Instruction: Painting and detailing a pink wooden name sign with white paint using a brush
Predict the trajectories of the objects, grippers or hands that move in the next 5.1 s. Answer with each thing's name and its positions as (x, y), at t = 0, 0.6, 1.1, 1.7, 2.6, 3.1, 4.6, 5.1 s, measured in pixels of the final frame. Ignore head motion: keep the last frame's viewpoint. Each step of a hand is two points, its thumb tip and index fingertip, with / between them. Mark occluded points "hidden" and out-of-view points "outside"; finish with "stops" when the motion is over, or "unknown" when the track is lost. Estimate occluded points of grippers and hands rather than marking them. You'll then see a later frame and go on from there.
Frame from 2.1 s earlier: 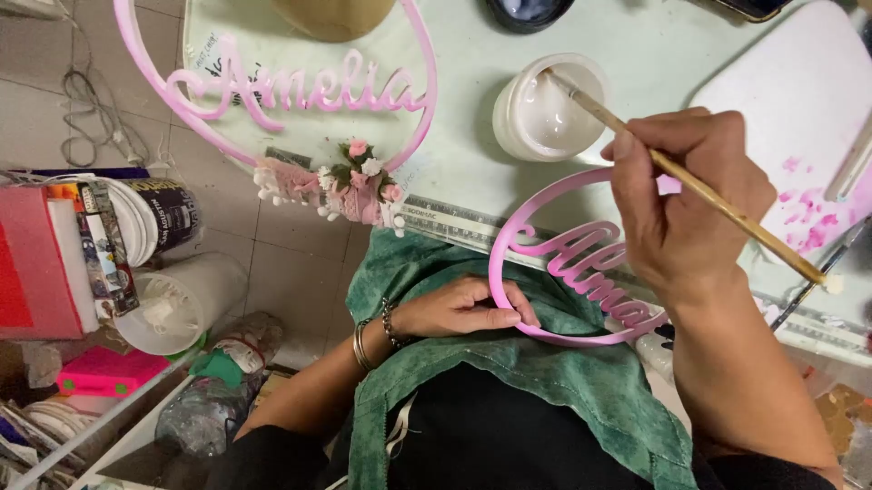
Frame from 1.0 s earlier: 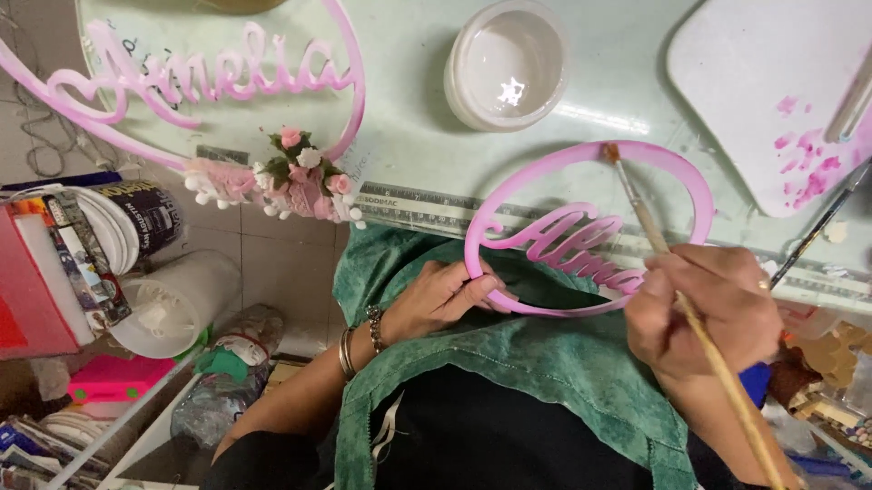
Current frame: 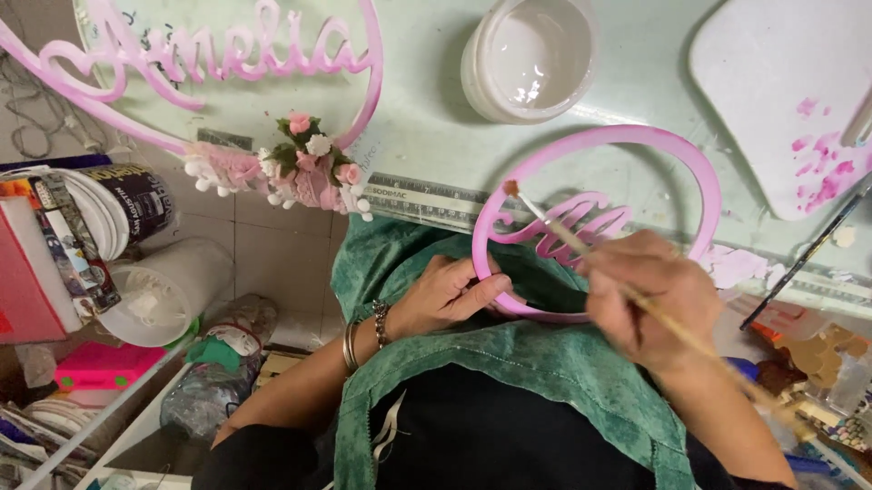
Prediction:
pink round Alma name sign: (594, 225) (599, 230) (598, 228) (600, 227) (600, 225) (602, 225) (625, 216) (636, 195)
long wooden-handled paintbrush: (657, 313) (758, 292) (829, 315) (849, 326) (798, 304) (793, 300) outside outside
left hand: (502, 285)/(504, 287) (510, 283)/(512, 292) (518, 284)/(517, 291) (522, 284)/(518, 293) (525, 286)/(523, 297) (525, 286)/(526, 296) (544, 293)/(551, 289) (553, 275)/(564, 269)
right hand: (599, 272)/(578, 292) (720, 247)/(675, 239) (809, 274)/(815, 292) (823, 283)/(831, 286) (757, 238)/(721, 273) (760, 239)/(713, 253) outside outside

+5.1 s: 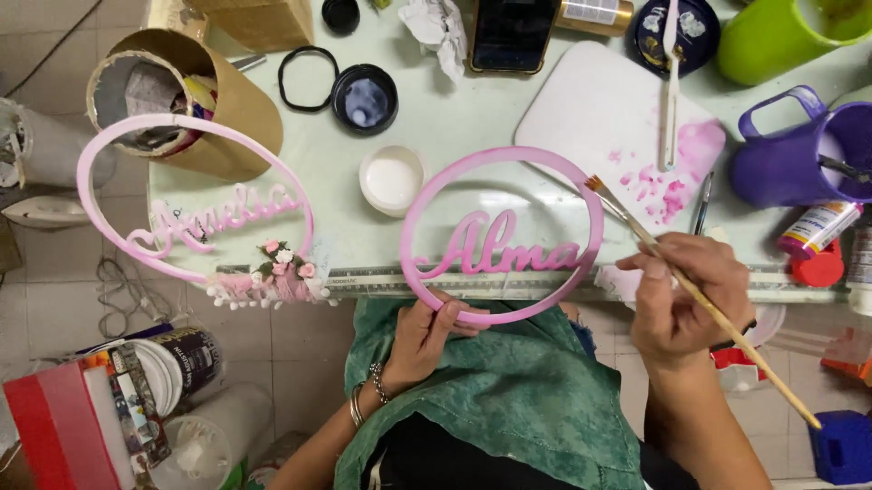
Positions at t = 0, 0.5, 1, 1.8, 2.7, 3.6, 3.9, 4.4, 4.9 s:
pink round Alma name sign: (501, 240) (499, 235) (502, 231) (508, 203) (481, 237) (424, 289) (430, 279) (434, 271) (448, 279)
long wooden-handled paintbrush: (703, 301) (698, 341) (701, 341) (731, 282) hidden (519, 148) (669, 159) (710, 150) (701, 252)
white plastic paint jar: (391, 180) (391, 180) (391, 180) (391, 180) (391, 180) (482, 145) (489, 142) stops
white plastic palette knife: (670, 79) (670, 79) (670, 79) (670, 79) (670, 79) (670, 79) (670, 79) (670, 97) (543, 141)
left hand: (459, 310)/(474, 306) (459, 307)/(468, 308) (461, 309)/(471, 311) (449, 285)/(463, 293) (421, 323)/(453, 319) (388, 346)/(419, 345) (403, 334)/(426, 335) (401, 325)/(425, 323) (408, 335)/(426, 334)
right hand: (658, 256)/(662, 247) (650, 287)/(651, 288) (654, 293)/(656, 292) (707, 252)/(704, 243) (755, 296)/(717, 288) (457, 180)/(493, 114) (632, 130)/(627, 116) (695, 122)/(707, 107) (668, 131)/(674, 118)

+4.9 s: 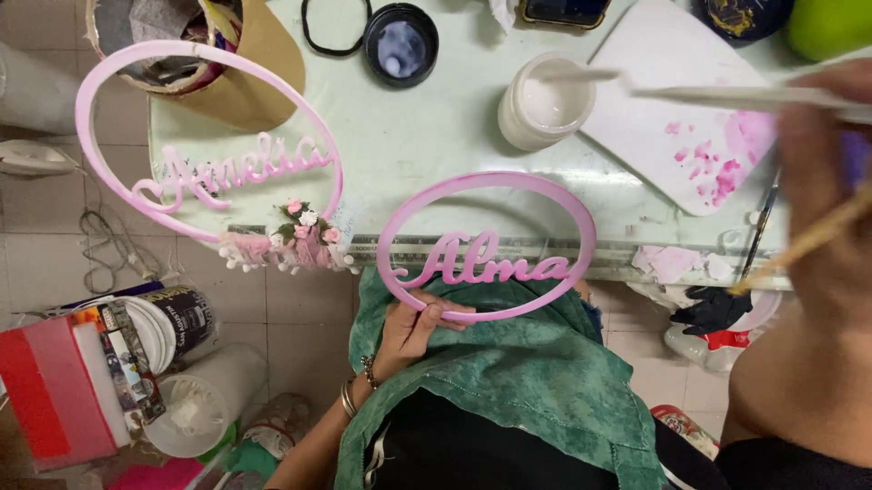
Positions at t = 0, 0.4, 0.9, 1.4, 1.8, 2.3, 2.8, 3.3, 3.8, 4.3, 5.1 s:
pink round Alma name sign: (485, 252) (489, 252) (491, 251) (492, 242) stops
long wooden-handled paintbrush: (815, 238) (718, 140) (718, 140) (721, 142) (744, 150) (799, 276) (797, 291) (747, 215) (686, 162) (644, 146) (702, 254)
white plastic palette knife: (702, 94) (621, 118) (621, 114) (622, 113) (626, 111) (668, 148) (707, 142) (681, 138) stops
left hand: (442, 309)/(459, 309) (444, 311)/(464, 309) (447, 310)/(465, 308) (449, 302)/(469, 303) (448, 301)/(467, 303) (452, 301)/(472, 303) (455, 301)/(469, 298) (450, 299)/(454, 289) (440, 296)/(461, 297) (443, 295)/(460, 297) (441, 305)/(449, 311)
right hand: (799, 97)/(804, 82) (660, 104)/(657, 104) (666, 103)/(661, 107) (669, 101)/(664, 104) (688, 93)/(690, 108) (761, 192)/(751, 195) (776, 210)/(796, 232) (759, 166)/(766, 120) (628, 122)/(621, 121) (610, 114)/(601, 115) (671, 237)/(658, 242)

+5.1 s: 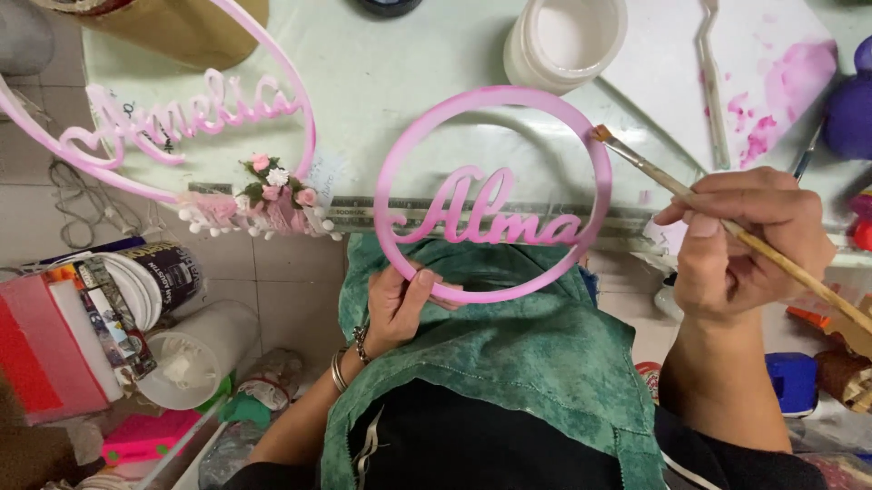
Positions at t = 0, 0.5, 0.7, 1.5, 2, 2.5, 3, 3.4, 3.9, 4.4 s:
pink round Alma name sign: (493, 201) (494, 197) (494, 192) (500, 202) (499, 195) (489, 166) (481, 158) (471, 147) (477, 151) (513, 171)
long wooden-handled paintbrush: (736, 231) (741, 234) (734, 230) (739, 242) (765, 299) (774, 300) (735, 381) (709, 367) (759, 309) (689, 368)
left hand: (430, 276)/(439, 282) (433, 272)/(444, 278) (433, 264)/(442, 269) (436, 277)/(445, 282) (435, 277)/(444, 284) (426, 265)/(439, 274) (422, 265)/(439, 274) (417, 256)/(432, 269) (426, 263)/(448, 271) (443, 288)/(436, 289)
right hand: (703, 211)/(683, 214) (709, 207)/(677, 214) (681, 185)/(658, 175) (685, 205)/(670, 191) (726, 274)/(695, 260) (754, 281)/(724, 276) (668, 326)/(667, 320) (663, 310)/(644, 316) (732, 286)/(705, 282) (629, 320)/(632, 310)

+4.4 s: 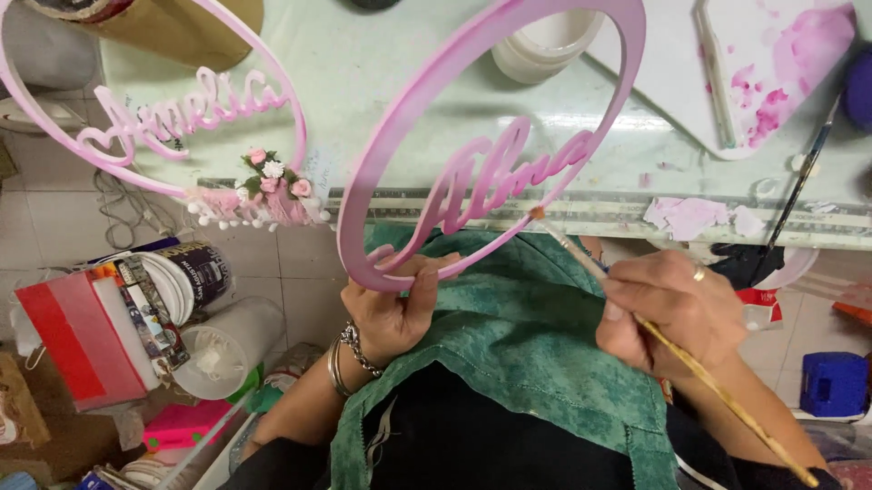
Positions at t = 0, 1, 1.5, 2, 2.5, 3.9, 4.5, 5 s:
pink round Alma name sign: (493, 152) (461, 123) (453, 116) (484, 159) (498, 166) (520, 173) (515, 173) (500, 136)
long wooden-handled paintbrush: (670, 347) (821, 270) (798, 303) (817, 210) (842, 190) (580, 371) (547, 343) (733, 253)
left hand: (426, 270)/(420, 272) (381, 229)/(404, 241) (389, 235)/(412, 241) (427, 251)/(428, 254) (434, 256)/(430, 247) (437, 280)/(426, 280) (432, 278)/(434, 251) (414, 274)/(432, 267)
right hand: (610, 299)/(614, 289) (796, 310)/(816, 244) (773, 282)/(740, 277) (786, 183)/(783, 190) (832, 172)/(818, 168) (563, 376)/(558, 356) (542, 359)/(566, 387) (663, 184)/(764, 168)

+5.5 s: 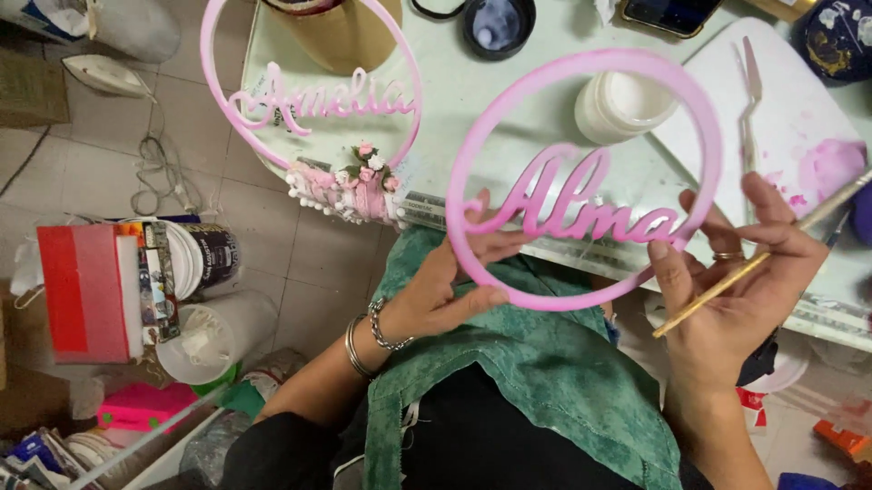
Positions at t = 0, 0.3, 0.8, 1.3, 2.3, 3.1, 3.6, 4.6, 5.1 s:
pink round Alma name sign: (583, 186) (581, 202) (559, 188) (570, 191) (581, 207) (585, 216) (587, 217) (558, 221) (566, 219)
long wooden-handled paintbrush: (770, 250) (776, 240) (739, 243) (673, 298) (670, 236) (687, 288) (702, 256) (726, 144) (681, 263)
left hand: (508, 295)/(522, 268) (469, 226)/(523, 206) (485, 180)/(569, 158) (481, 182)/(572, 187) (503, 195)/(595, 188) (464, 185)/(592, 188) (471, 194)/(595, 200) (438, 187)/(573, 194) (448, 191)/(575, 201)
right hand: (664, 242)/(748, 237) (663, 244)/(744, 234) (633, 241)/(711, 225) (655, 284)/(646, 282) (628, 198)/(597, 217) (660, 246)/(623, 291) (656, 221)/(620, 250) (708, 104)/(697, 107) (627, 234)/(627, 224)

